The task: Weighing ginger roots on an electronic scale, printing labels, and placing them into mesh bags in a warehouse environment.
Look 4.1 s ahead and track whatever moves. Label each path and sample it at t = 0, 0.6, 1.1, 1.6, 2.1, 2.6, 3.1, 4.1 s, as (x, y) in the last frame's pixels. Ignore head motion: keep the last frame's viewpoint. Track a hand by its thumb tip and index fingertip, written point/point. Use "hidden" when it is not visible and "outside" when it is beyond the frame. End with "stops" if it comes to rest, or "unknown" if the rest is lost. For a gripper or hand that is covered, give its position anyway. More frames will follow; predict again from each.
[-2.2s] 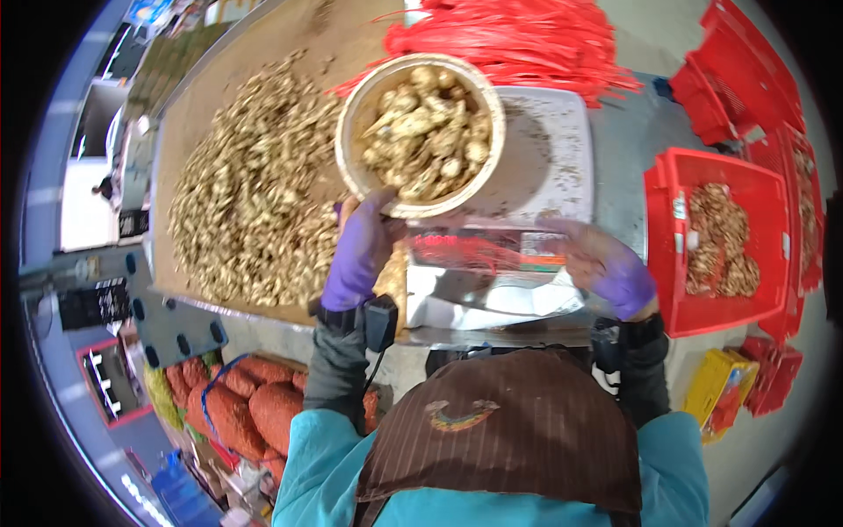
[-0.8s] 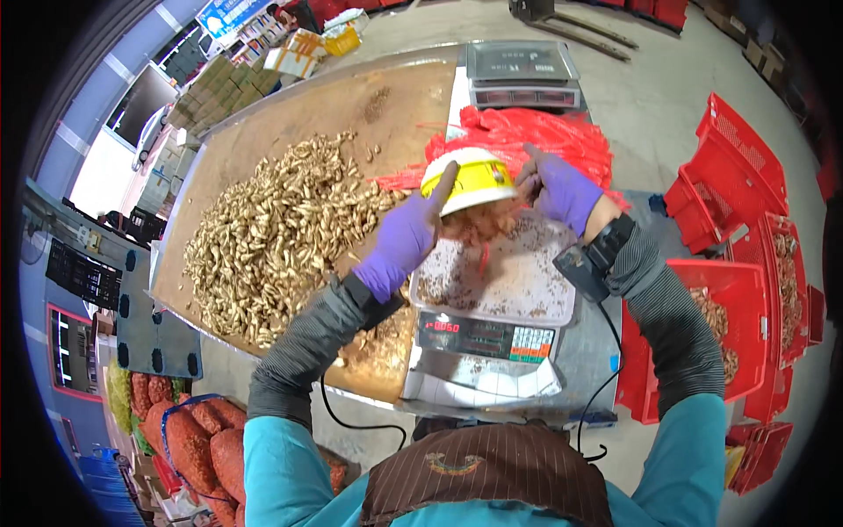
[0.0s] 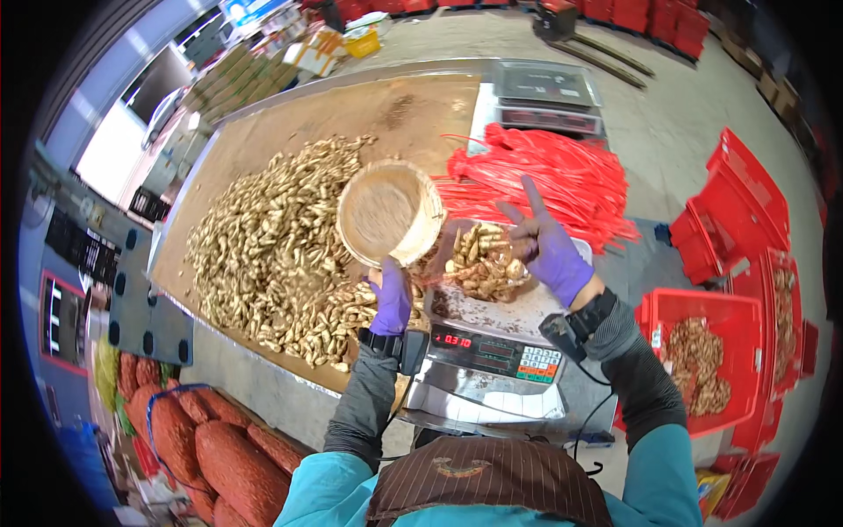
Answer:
yellow and white plastic bowl: (390, 215) (389, 239) stops
red mesh bag: (479, 261) (495, 257) (496, 278) (494, 268) (493, 261) (505, 296) (509, 287) (518, 289)
portion of ginger roots: (483, 263) (497, 262) (496, 286) (503, 259) (492, 255) (504, 301) (508, 295) (519, 297)
left hand: (386, 257)/(381, 244) (470, 205)/(469, 198) (508, 241)/(510, 234) (438, 241)/(465, 259) (513, 288)/(510, 261) (513, 276)/(517, 261) (518, 272)/(521, 262) (535, 268)/(533, 258)
right hand: (513, 232)/(521, 181) (525, 231)/(511, 163) (477, 238)/(474, 220) (501, 252)/(495, 267) (515, 287)/(519, 270) (511, 289)/(515, 282) (536, 272)/(539, 253) (571, 240)/(570, 241)

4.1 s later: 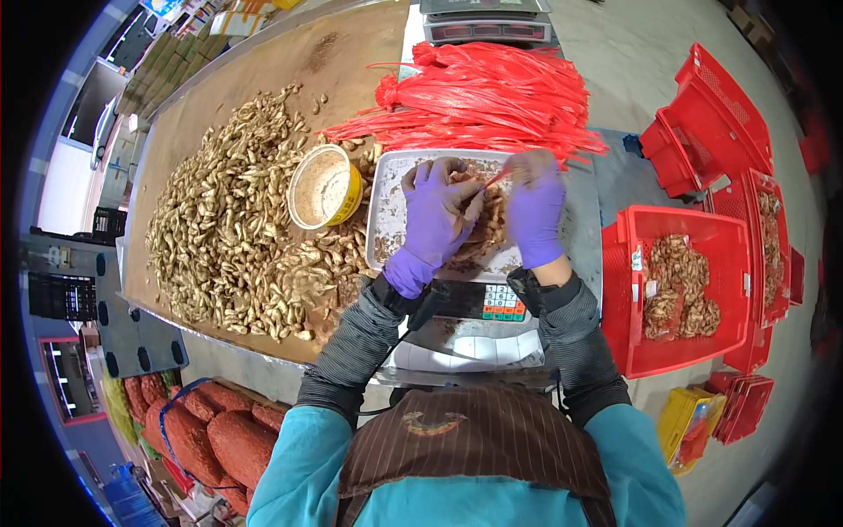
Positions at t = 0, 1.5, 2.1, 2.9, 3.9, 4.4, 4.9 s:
yellow and white plastic bowl: (325, 187) (320, 190) (315, 177) (457, 205) stops
red mesh bag: (479, 215) (452, 208) (720, 251) (680, 267) stops
portion of ginger roots: (481, 223) (453, 214) (720, 251) (680, 267) stops
long strip of white labels: (472, 352) (472, 352) (472, 352) (472, 352) (498, 334) (498, 338) (438, 349)
left hand: (480, 197)/(478, 185) (338, 220)/(339, 204) (301, 215)/(305, 209) (258, 321)/(245, 312) (478, 337)/(488, 311) (474, 328)/(489, 302) (458, 324)/(464, 317)
right hand: (520, 159)/(521, 160) (451, 191)/(457, 166) (781, 337)/(784, 331) (357, 360)/(360, 353) (553, 336)/(563, 327) (590, 318)/(589, 313) (460, 332)/(467, 329)

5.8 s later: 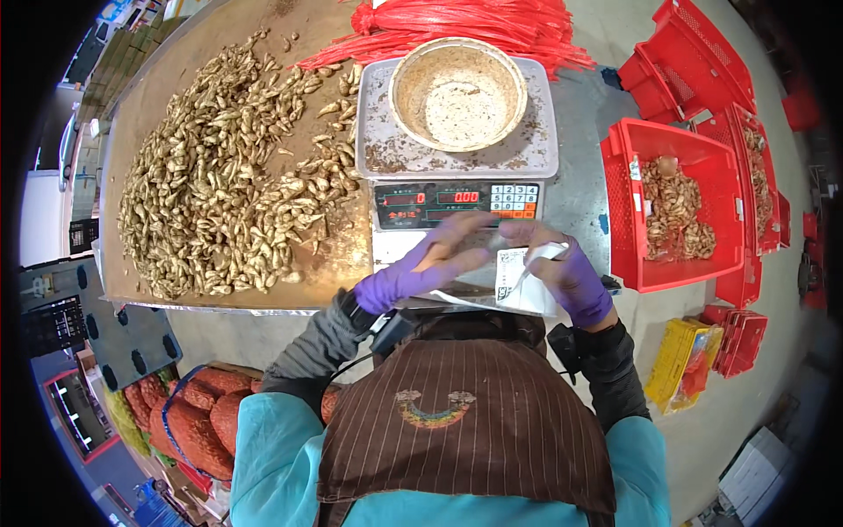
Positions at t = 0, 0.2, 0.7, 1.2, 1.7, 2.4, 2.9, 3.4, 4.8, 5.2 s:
long strip of white labels: (511, 279) (528, 281) (545, 253) (545, 259) (552, 251) (454, 274) (490, 257) (457, 273) (348, 273) (345, 277)
small white printed label: hidden hidden hidden (564, 248) (583, 249) (437, 106) stops
brown table mat: (244, 138) (244, 138) (244, 138) (244, 138) (244, 138) (244, 138) (244, 138) (244, 138) (255, 223) (257, 222)
left hand: (486, 261)/(497, 227) (540, 269)/(554, 235) (567, 280)/(567, 247) (554, 253)/(554, 246) (562, 220)/(561, 232) (393, 255)/(390, 250) (429, 275)/(428, 271) (375, 183)/(350, 177) (223, 224)/(222, 225) (221, 216)/(220, 216)
right hand: (524, 272)/(521, 256) (559, 270)/(557, 261) (625, 203)/(609, 215) (571, 256)/(564, 252) (600, 228)/(599, 228) (447, 218)/(447, 205) (462, 314)/(457, 308) (485, 278)/(486, 276) (349, 247)/(354, 238) (322, 247)/(325, 236)

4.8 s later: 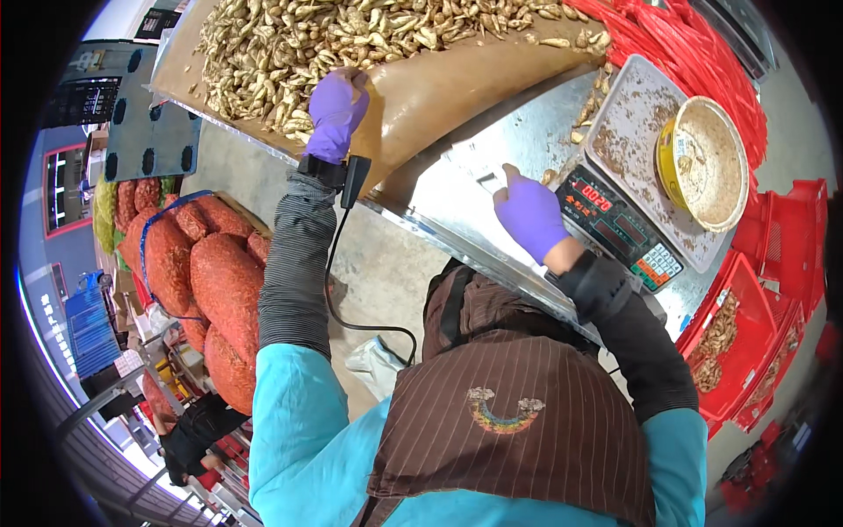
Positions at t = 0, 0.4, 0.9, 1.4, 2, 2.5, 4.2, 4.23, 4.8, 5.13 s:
long strip of white labels: (494, 224) (484, 224) (466, 214) (459, 202) (478, 210) (483, 212) (595, 303) (586, 302) (566, 272) (561, 260)
brown table mat: (382, 92) (385, 93) (379, 93) (392, 82) (413, 67) (413, 64) (425, 70) (423, 71) (396, 78) (397, 91)
left hand: (364, 74)/(359, 74) (376, 65)/(371, 64) (375, 75)/(371, 75) (392, 87)/(379, 88) (436, 172)/(423, 100) (453, 186)/(472, 151) (417, 191)/(415, 179) (416, 191)/(414, 178) (422, 190)/(412, 175) (428, 150)/(416, 135)
right hand: (502, 195)/(508, 188) (470, 173)/(475, 162) (485, 160)/(484, 143) (466, 230)/(470, 226) (473, 222)/(485, 189) (477, 225)/(478, 211) (697, 389)/(706, 376) (690, 395)/(698, 381) (452, 237)/(445, 213) (450, 228)/(437, 203)

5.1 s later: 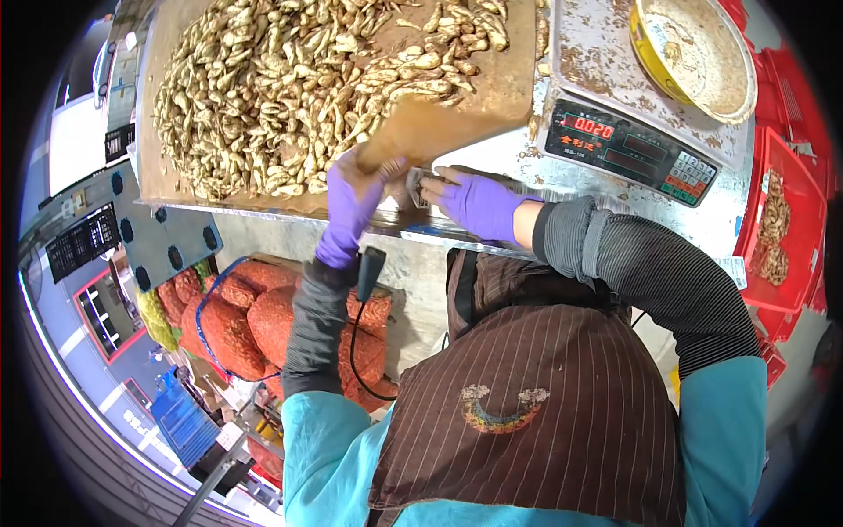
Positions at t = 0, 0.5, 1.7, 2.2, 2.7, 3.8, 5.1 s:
long strip of white labels: (580, 211) (565, 207) (678, 250) (649, 238) stops
brown table mat: (349, 105) (355, 107) outside stops
handful of ginger roots: hidden hidden hidden hidden (372, 136) outside (688, 42)
left hand: (397, 154)/(381, 143) (416, 209)/(424, 168) (434, 210)/(439, 171) (466, 200)/(465, 207) (323, 181)/(278, 145) (536, 13)/outside (269, 110)/(273, 109)
right hand: (459, 215)/(437, 196) (423, 234)/(416, 227) (758, 274)/(758, 266) (813, 333)/(814, 322) (446, 136)/(464, 95) (474, 5)/outside (338, 44)/(347, 28)

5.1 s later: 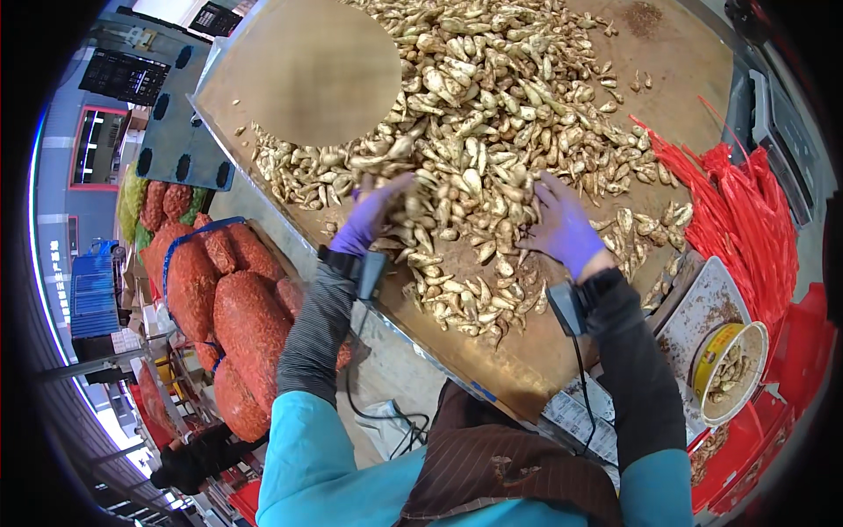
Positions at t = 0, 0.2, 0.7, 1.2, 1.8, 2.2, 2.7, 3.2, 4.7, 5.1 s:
handful of ginger roots: (468, 198) (472, 193) (553, 224) (749, 373) (732, 373) stops
red mesh bag: hidden hidden hidden hidden hidden hidden hidden hidden (688, 429) (668, 478)
left hand: (407, 185)/(399, 170) (483, 207)/(449, 167) (563, 279)/(554, 190) (744, 385)/(761, 338) (528, 295)/(510, 254) (501, 317)/(487, 281) (734, 373)/(746, 359) (674, 196)/(672, 175) (673, 434)/(668, 434) (695, 446)/(689, 439)
right hand: (530, 207)/(532, 175) (499, 173)/(487, 169) (586, 204)/(572, 208) (771, 377)/(764, 359) (756, 461)/(758, 440) (743, 460)/(742, 443) (734, 466)/(732, 451) (727, 470)/(725, 456) (675, 440)/(673, 438) (681, 485)/(668, 477)

